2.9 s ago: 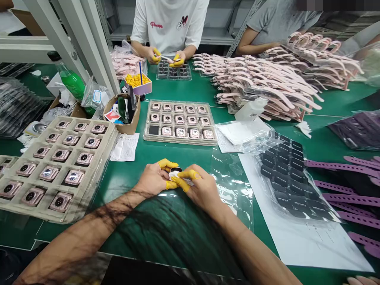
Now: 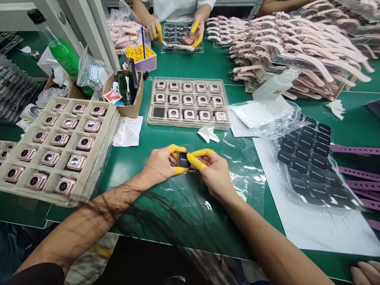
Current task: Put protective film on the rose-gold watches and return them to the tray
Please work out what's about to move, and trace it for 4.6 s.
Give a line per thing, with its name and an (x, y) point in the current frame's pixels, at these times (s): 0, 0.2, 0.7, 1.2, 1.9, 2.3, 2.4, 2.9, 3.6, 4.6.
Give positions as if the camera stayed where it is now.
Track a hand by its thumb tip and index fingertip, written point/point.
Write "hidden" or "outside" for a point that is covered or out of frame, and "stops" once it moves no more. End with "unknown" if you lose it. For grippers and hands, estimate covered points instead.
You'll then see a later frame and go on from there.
rose-gold watch: (183, 160) (184, 160) (178, 137) (168, 125) (158, 111) stops
rose-gold watch: (173, 113) (173, 113) (173, 113) (175, 112) (185, 155) (186, 160) (185, 157) (182, 153) (172, 139) (174, 145)
small white wiping cloth: (208, 135) (208, 135) (208, 135) (208, 135) (208, 135) (208, 135) (208, 135) (205, 138) (202, 142) (202, 140)
dark protective film piece: (183, 160) (184, 160) (178, 137) (168, 125) (158, 111) stops
left hand: (186, 171)/(186, 153) (187, 171)/(186, 153) (184, 145)/(178, 127) (168, 114)/(169, 107) (198, 160)/(192, 150) (197, 177)/(197, 158) (195, 171)/(195, 153) (191, 166)/(184, 147) (182, 149)/(169, 134) (185, 158)/(173, 141)
right hand: (185, 160)/(191, 157) (185, 160)/(191, 157) (192, 152)/(194, 149) (185, 159)/(183, 156) (200, 165)/(192, 161) (207, 162)/(207, 167) (206, 161)/(214, 166) (202, 140)/(204, 137) (192, 144)/(194, 140) (180, 186)/(173, 192)

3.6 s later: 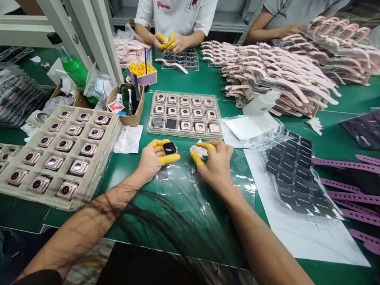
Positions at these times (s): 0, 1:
left hand: (179, 157)/(167, 143) (182, 165)/(171, 149)
right hand: (188, 153)/(190, 149) (176, 193)/(169, 198)

